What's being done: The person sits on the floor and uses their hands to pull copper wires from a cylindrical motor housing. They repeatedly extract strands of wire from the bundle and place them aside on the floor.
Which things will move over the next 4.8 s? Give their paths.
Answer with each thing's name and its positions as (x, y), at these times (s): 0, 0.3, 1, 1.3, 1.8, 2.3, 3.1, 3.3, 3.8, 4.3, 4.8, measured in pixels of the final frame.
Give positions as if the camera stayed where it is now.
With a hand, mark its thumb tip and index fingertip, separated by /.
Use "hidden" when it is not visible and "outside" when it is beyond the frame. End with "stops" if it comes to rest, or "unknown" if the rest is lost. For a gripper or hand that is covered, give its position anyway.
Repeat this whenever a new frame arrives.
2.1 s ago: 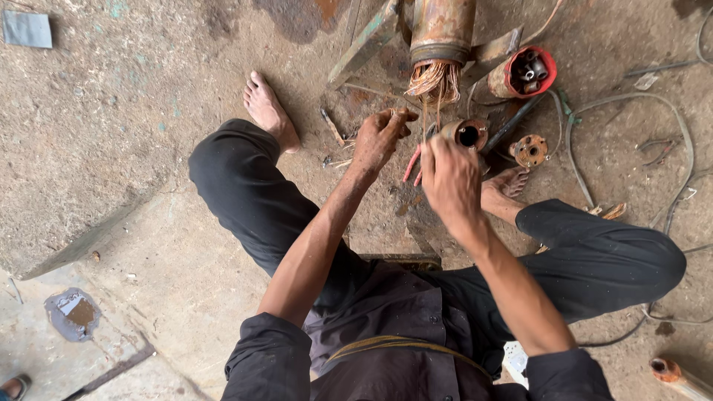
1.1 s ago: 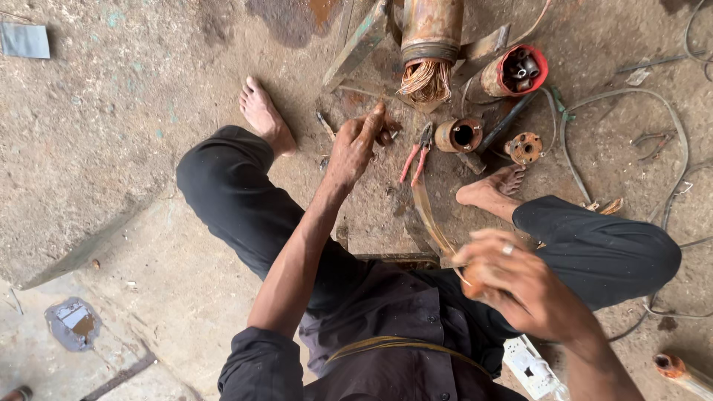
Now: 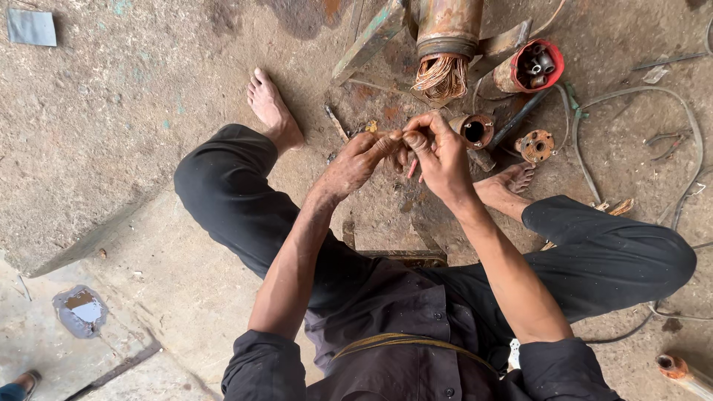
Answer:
bundle of copper wires: (392, 140) (392, 136) (384, 118) (368, 110) (363, 109) (387, 126) (409, 127) (410, 125) (406, 125) (395, 134) (388, 110)
copper wire strands: hidden hidden (437, 97) (436, 135) (483, 252) (460, 223) (424, 121) hidden hidden hidden hidden
left hand: (397, 136)/(406, 157) (395, 131)/(399, 152) (386, 111)/(384, 144) (369, 100)/(378, 129) (353, 91)/(358, 119) (377, 117)/(402, 135) (413, 123)/(418, 147) (416, 123)/(417, 146) (417, 133)/(416, 145) (396, 123)/(392, 141) (388, 106)/(382, 136)
right hand: (408, 134)/(406, 134) (434, 125)/(438, 115) (430, 110)/(443, 105) (432, 160)/(434, 167) (517, 333)/(524, 339) (478, 213)/(474, 209) (433, 123)/(431, 112) (424, 155)/(456, 112) (379, 139)/(398, 114) (385, 149)/(387, 131) (432, 125)/(444, 109)

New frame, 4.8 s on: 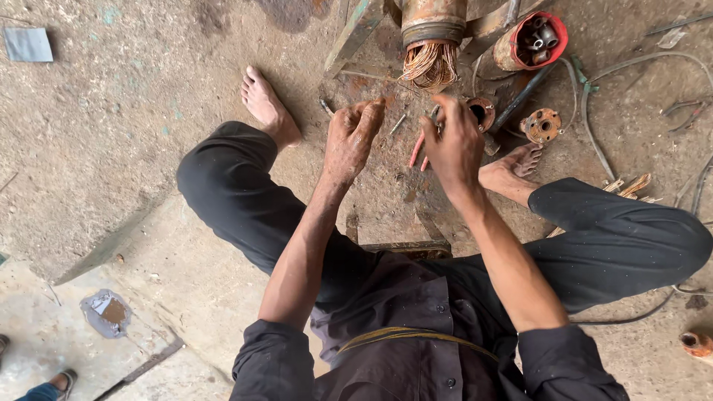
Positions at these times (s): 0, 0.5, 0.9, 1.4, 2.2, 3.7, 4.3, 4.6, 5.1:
bundle of copper wires: (377, 107) (370, 107) (370, 106) (372, 105) (370, 107) (365, 109) (405, 131) (393, 122) (410, 168)
copper wire strands: hidden (429, 83) (424, 103) (416, 105) (419, 118) (477, 280) (416, 129) hidden hidden
left hand: (375, 103)/(372, 133) (372, 100)/(368, 132) (373, 100)/(368, 131) (373, 100)/(371, 132) (368, 104)/(367, 131) (367, 100)/(367, 132) (400, 117)/(405, 156) (423, 49)/(425, 89) (409, 163)/(414, 186)
right hand: (424, 119)/(436, 101) (435, 91)/(438, 90) (426, 128)/(424, 118) (433, 133)/(418, 114) (419, 167)/(408, 153) (548, 355)/(533, 329) (420, 140)/(420, 132) (455, 19)/(460, 14) (488, 207)/(485, 194)

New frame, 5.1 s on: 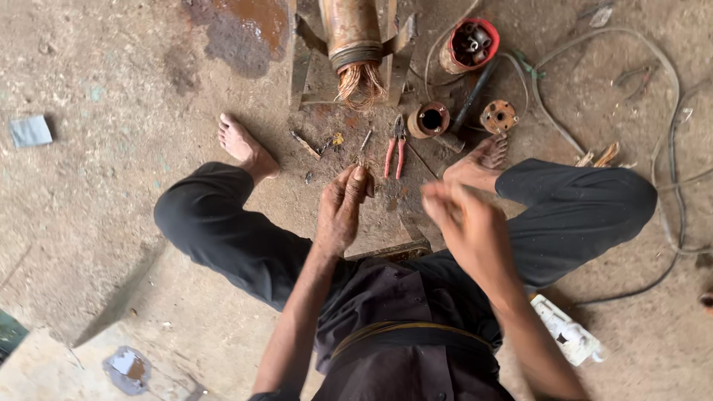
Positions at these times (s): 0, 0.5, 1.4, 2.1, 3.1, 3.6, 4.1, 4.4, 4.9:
bundle of copper wires: (363, 176) (336, 189) (377, 252) (300, 159) (316, 132) (316, 135) (315, 133) (338, 142) (354, 151)
copper wire strands: hidden hidden hidden (369, 108) (369, 133) (374, 207) (453, 278) (405, 226) (361, 145)
left hand: (360, 172)/(372, 193) (353, 221)/(357, 227) (427, 299)/(415, 305) (286, 165)/(300, 189) (311, 124)/(324, 150) (312, 126)/(324, 152) (311, 126)/(323, 151) (322, 135)/(352, 160) (353, 147)/(362, 171)
right hand: (428, 198)/(427, 188) (452, 289)/(451, 275) (479, 228)/(487, 215) (371, 115)/(373, 115) (378, 154)/(375, 155) (383, 260)/(381, 253) (523, 369)/(507, 341) (444, 256)/(439, 247) (368, 148)/(368, 136)

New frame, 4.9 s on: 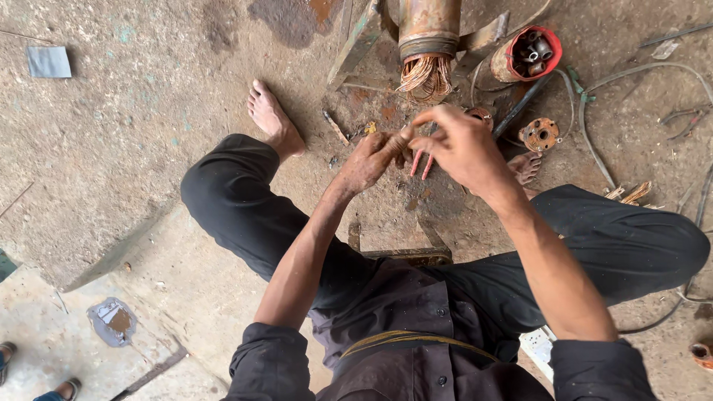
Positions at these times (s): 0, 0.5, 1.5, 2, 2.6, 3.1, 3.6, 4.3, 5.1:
bundle of copper wires: (403, 138) (389, 134) (387, 128) (387, 126) (383, 124) (350, 122) (390, 144) (410, 147) (390, 126)
copper wire strands: hidden (419, 97) (433, 97) (430, 115) (445, 208) (504, 274) (413, 168) (419, 143) hidden
left hand: (405, 134)/(405, 161) (393, 127)/(391, 154) (390, 120)/(392, 146) (389, 119)/(392, 146) (383, 120)/(389, 142) (350, 115)/(357, 130) (389, 152)/(397, 146) (410, 145)/(412, 163) (395, 121)/(394, 147)
right hand: (421, 138)/(423, 125) (421, 109)/(426, 102) (431, 102)/(438, 99) (430, 133)/(426, 141) (459, 282)/(457, 265) (558, 336)/(545, 314) (414, 185)/(419, 177) (423, 149)/(421, 137) (410, 112)/(415, 101)

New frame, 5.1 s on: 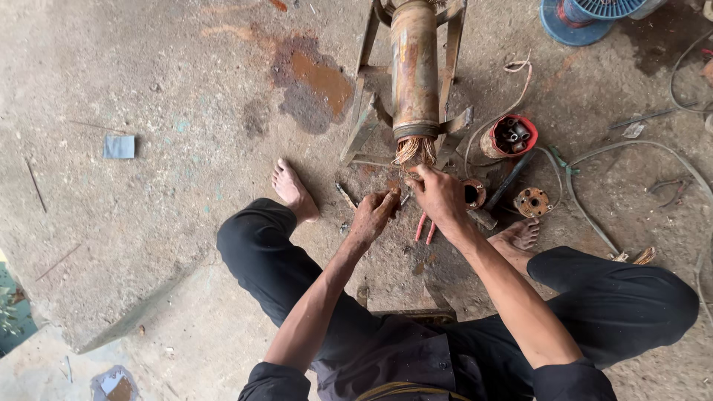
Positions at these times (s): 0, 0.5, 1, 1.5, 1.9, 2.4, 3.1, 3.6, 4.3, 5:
bundle of copper wires: (393, 193) (390, 191) (385, 189) (383, 190) (409, 217) (416, 211) (390, 201) (379, 186) (405, 193) (390, 203)
copper wire strands: (412, 169) (423, 175) (430, 261) (462, 326) (415, 222) hidden hidden hidden hidden hidden
copper wire strands: hidden hidden hidden hidden hidden hidden (423, 182) (426, 239) (417, 203) hidden
left hand: (397, 189)/(398, 211) (393, 187)/(396, 208) (387, 184)/(391, 204) (385, 183)/(390, 203) (408, 204)/(406, 225) (415, 206)/(415, 231) (395, 198)/(400, 213) (380, 181)/(388, 198) (409, 179)/(415, 203) (389, 187)/(404, 208)
right hand: (410, 182)/(415, 173) (428, 196)/(430, 199) (449, 339)/(445, 322) (539, 352)/(519, 334) (414, 222)/(413, 217) (434, 200)/(433, 196) (418, 203)/(429, 203) (429, 314)/(434, 307) (430, 213)/(422, 211) (448, 167)/(447, 163)

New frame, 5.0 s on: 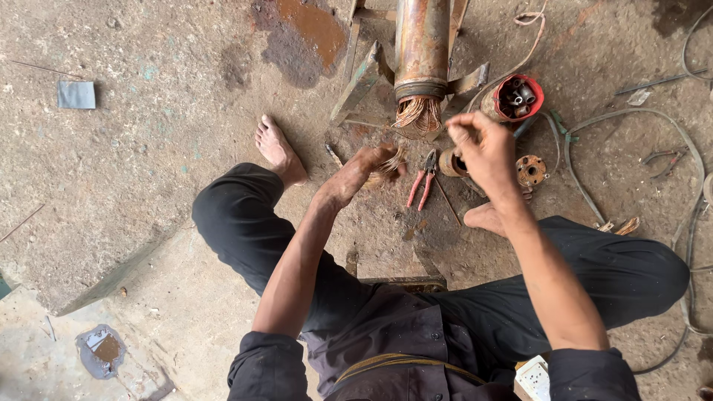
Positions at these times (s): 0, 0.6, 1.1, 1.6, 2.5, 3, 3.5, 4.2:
bundle of copper wires: (387, 167) (383, 152) (384, 153) (382, 149) (378, 146) (373, 140) (370, 140) (367, 166)
copper wire strands: hidden (422, 135) (425, 134) (409, 136) (409, 142) (400, 215) (430, 237) (493, 207)
left hand: (386, 149)/(401, 173) (388, 148)/(388, 166) (387, 149)/(386, 169) (386, 146)/(387, 165) (380, 141)/(380, 164) (376, 137)/(378, 157) (374, 137)/(378, 155) (369, 138)/(374, 155)
right hand: (451, 128)/(450, 123) (413, 151)/(423, 148) (416, 151)/(422, 147) (394, 173)/(408, 144) (405, 154)/(410, 146) (391, 244)/(397, 248) (463, 252)/(463, 257) (550, 174)/(549, 163)

